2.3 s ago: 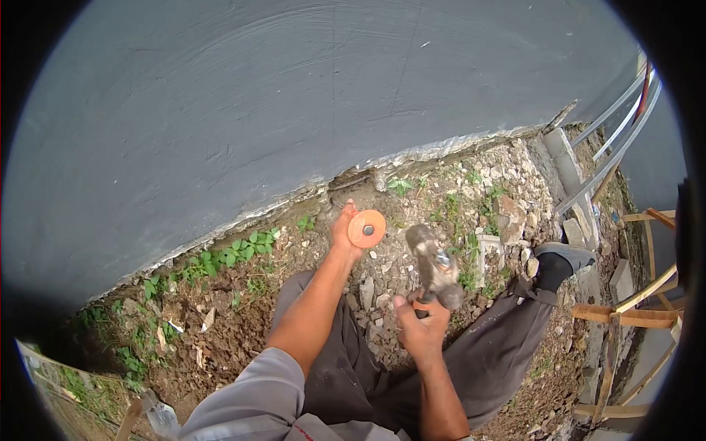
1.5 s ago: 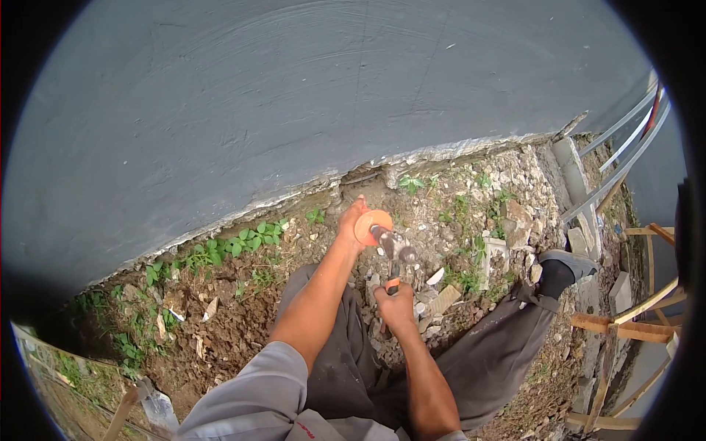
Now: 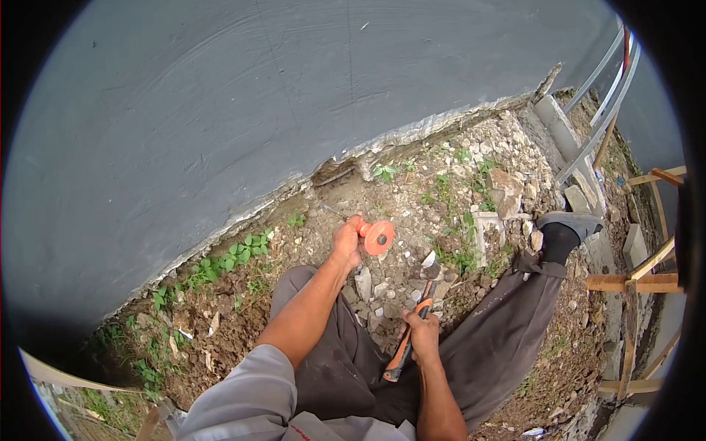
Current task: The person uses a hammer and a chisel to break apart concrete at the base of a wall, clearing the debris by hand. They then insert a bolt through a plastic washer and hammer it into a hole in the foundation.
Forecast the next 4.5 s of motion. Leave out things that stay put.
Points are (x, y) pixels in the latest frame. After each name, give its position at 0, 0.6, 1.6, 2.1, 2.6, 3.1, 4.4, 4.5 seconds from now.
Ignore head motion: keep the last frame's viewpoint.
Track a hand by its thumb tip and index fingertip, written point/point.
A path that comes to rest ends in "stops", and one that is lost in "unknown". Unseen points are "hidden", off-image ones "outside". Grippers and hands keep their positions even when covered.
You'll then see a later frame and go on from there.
chisel with orange hand guard: (368, 232) (369, 230) (355, 232) (365, 220) (351, 218) (351, 215) (346, 212) (341, 211)
hammer with orange and black handle: (420, 312) (422, 309) (395, 287) (480, 293) (464, 277) (437, 269) (462, 313) (358, 249)
left hand: (361, 214)/(364, 222) (357, 212)/(362, 221) (344, 211)/(348, 215) (349, 199)/(352, 207) (335, 198)/(340, 201) stops
right hand: (406, 312)/(406, 320) (408, 311)/(408, 319) (377, 294)/(384, 303) (435, 277)/(436, 287) (412, 270)/(420, 284) (394, 277)/(404, 288) (395, 251)/(403, 260) (356, 260)/(366, 269)

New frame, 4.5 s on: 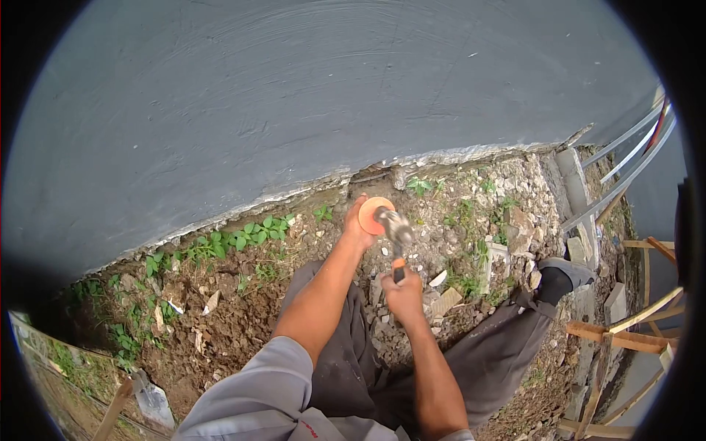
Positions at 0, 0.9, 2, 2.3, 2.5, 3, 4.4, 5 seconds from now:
chisel with orange hand guard: (372, 214) (393, 228) (394, 208) (390, 204) (390, 203) (387, 204) (385, 233) (381, 225)
hammer with orange and black handle: (398, 259) (437, 324) (477, 305) (499, 283) (519, 339) (543, 345) (432, 317) (422, 300)
left hand: (366, 197)/(372, 201) (387, 210)/(390, 213) (372, 192)/(383, 194) (369, 187)/(380, 189) (364, 185)/(376, 186) (363, 188)/(375, 190) (383, 208)/(384, 213) (383, 202)/(386, 204)
right hand: (395, 269)/(401, 279) (425, 324)/(428, 331) (448, 277)/(447, 289) (458, 281)/(461, 295) (485, 288)/(479, 295) (513, 282)/(503, 292) (414, 321)/(418, 329) (405, 302)/(410, 318)

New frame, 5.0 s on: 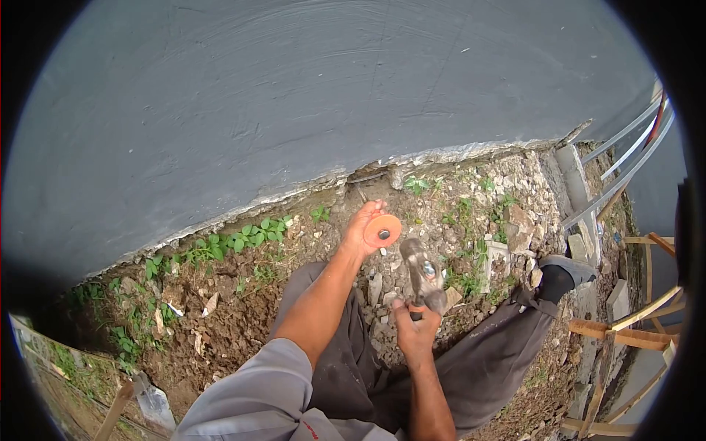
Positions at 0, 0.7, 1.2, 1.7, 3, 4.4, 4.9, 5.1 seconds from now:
chisel with orange hand guard: (378, 225) (381, 222) (378, 223) (377, 219) (356, 232) (379, 240) (394, 189) (401, 196)
hammer with orange and black handle: (419, 300) (442, 320) (460, 327) (504, 348) (393, 297) (426, 320) (530, 296) (549, 303)
left hand: (380, 202)/(383, 204) (377, 199)/(380, 201) (375, 200)/(375, 201) (370, 198)/(371, 200) (365, 210)/(364, 213) (385, 222)/(384, 226) (380, 185)/(387, 184) (383, 182)/(394, 187)
right hand: (402, 303)/(408, 319) (422, 292)/(426, 296) (435, 287)/(435, 294) (459, 289)/(456, 297) (393, 289)/(401, 294) (412, 321)/(417, 329) (507, 294)/(504, 284) (543, 291)/(536, 265)

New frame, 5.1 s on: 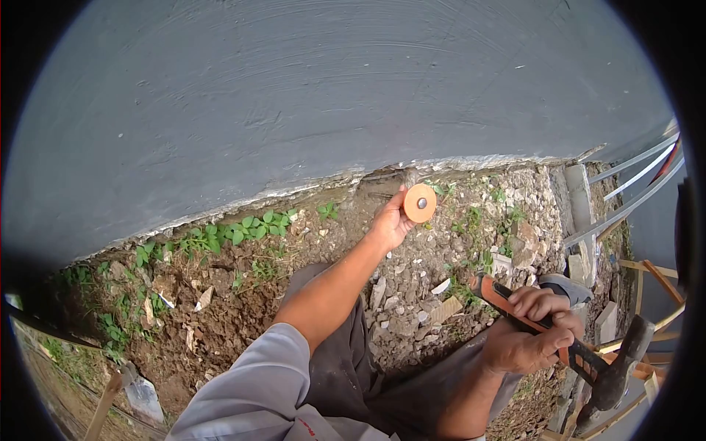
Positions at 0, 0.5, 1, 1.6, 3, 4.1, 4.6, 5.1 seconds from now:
chisel with orange hand guard: (417, 202) (411, 205) (414, 218) (398, 192) (405, 183) (406, 185) (398, 184) (414, 251)
hammer with orange and black handle: (568, 347) (532, 308) (532, 321) (424, 255) (592, 274) (518, 255) (437, 272) (452, 326)
left hand: (400, 184)/(411, 190) (395, 189)/(410, 192) (406, 200)/(417, 210) (377, 174)/(397, 175) (382, 173)/(398, 168) (384, 175)/(400, 169) (382, 175)/(397, 171) (412, 234)/(417, 237)
right hand: (566, 336)/(561, 308) (517, 308)/(504, 302) (520, 318)/(506, 316) (418, 256)/(421, 267) (569, 260)/(558, 270) (488, 261)/(489, 273) (416, 284)/(423, 291) (433, 333)/(439, 343)

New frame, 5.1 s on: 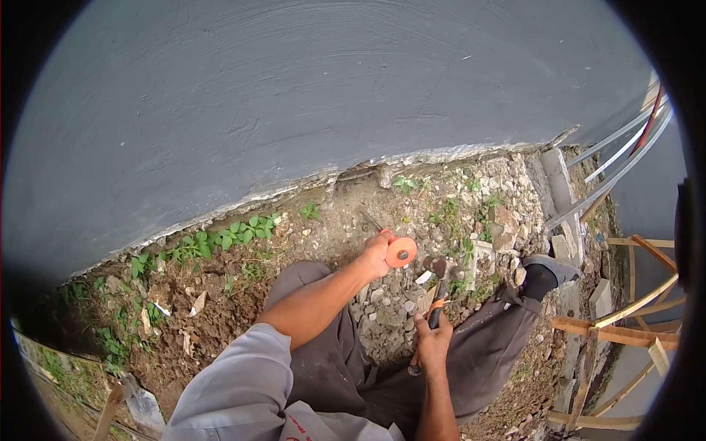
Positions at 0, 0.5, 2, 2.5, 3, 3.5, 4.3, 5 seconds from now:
chisel with orange hand guard: (394, 244) (384, 238) (362, 265) (380, 317) (420, 349) stops
hammer with orange and black handle: (436, 309) (429, 320) (454, 322) (463, 322) (468, 325) (463, 325) (465, 322) (487, 336)
left hand: (390, 227)/(394, 229) (385, 222)/(387, 225) (371, 276)/(365, 268) (390, 330)/(381, 322) (380, 218)/(368, 203) (383, 212)/(372, 194) (402, 278)/(394, 253) (410, 348)/(400, 343)
right hand: (418, 317)/(425, 326) (413, 329)/(418, 335) (440, 324)/(442, 332) (449, 322)/(449, 330) (453, 328)/(455, 334) (448, 328)/(449, 333) (452, 325)/(452, 329) (481, 328)/(478, 333)

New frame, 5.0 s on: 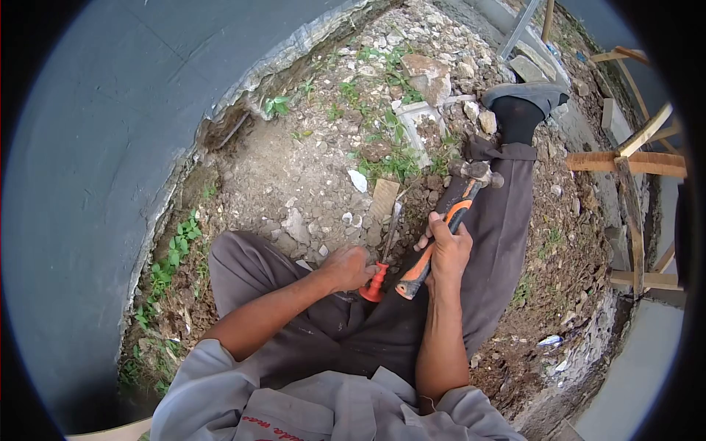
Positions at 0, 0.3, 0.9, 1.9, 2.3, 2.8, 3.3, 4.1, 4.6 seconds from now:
chisel with orange hand guard: (381, 270) (381, 268) (269, 219) (270, 190) (270, 156) (245, 124) (258, 119) stops
hammer with orange and black handle: (451, 222) (443, 217) (518, 94) (495, 181) (405, 189) (285, 166) (196, 149) (272, 171) (233, 150)
left hand: (374, 270)/(362, 269) (388, 269)/(374, 265) (276, 199)/(274, 205) (269, 172)/(270, 177) (260, 140)/(267, 142) (241, 125)/(246, 114) (244, 120)/(252, 110) stops
right hand: (436, 216)/(437, 222) (427, 216)/(429, 223) (477, 68)/(467, 89) (474, 179)/(471, 184) (386, 193)/(394, 210) (290, 174)/(299, 187) (186, 165)/(211, 160) (263, 188)/(275, 194) (231, 151)/(241, 166)

